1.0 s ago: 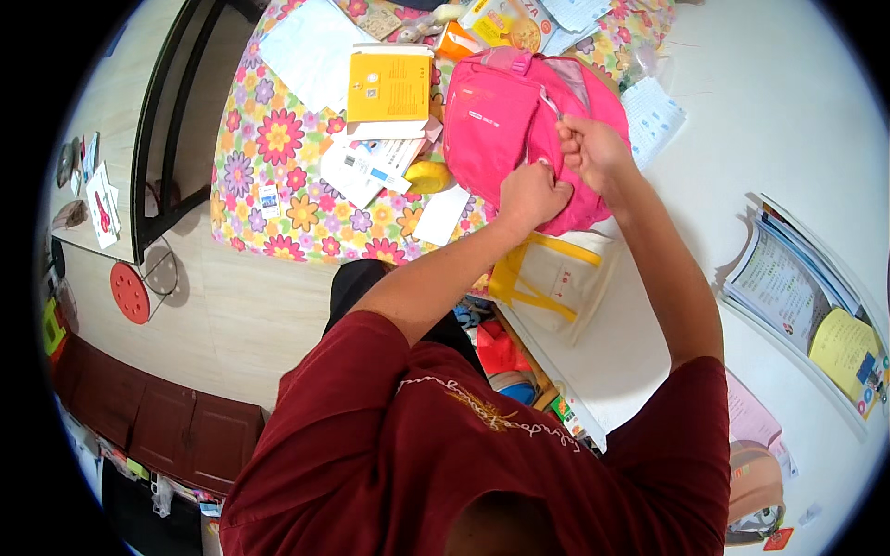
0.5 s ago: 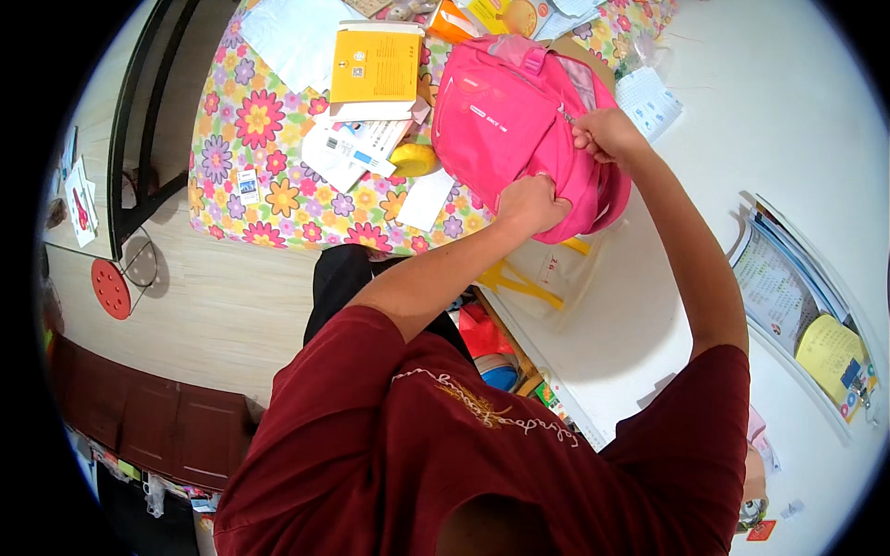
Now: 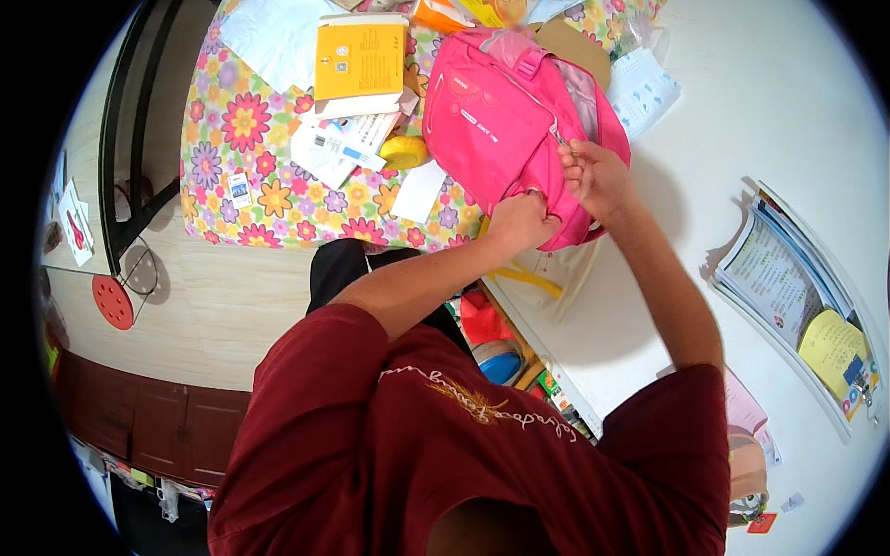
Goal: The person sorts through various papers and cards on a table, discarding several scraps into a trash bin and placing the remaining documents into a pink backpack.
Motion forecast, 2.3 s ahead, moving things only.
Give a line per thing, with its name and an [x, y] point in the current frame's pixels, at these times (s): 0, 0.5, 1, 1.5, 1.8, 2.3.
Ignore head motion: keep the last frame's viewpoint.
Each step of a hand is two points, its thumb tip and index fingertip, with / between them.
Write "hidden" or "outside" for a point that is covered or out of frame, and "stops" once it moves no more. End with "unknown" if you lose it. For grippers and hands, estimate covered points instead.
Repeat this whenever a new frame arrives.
pink backpack: [526, 133] [536, 128] [536, 129] [542, 113] stops
left hand: [552, 220]/[534, 219] [551, 97]/[546, 87] [561, 115]/[557, 111] [576, 102]/[584, 76] [583, 89]/[583, 78] [571, 82]/[566, 77]
right hand: [571, 143]/[562, 152] [578, 141]/[564, 144] [588, 126]/[573, 134] [588, 91]/[576, 101] [588, 83]/[582, 97] [565, 104]/[592, 86]

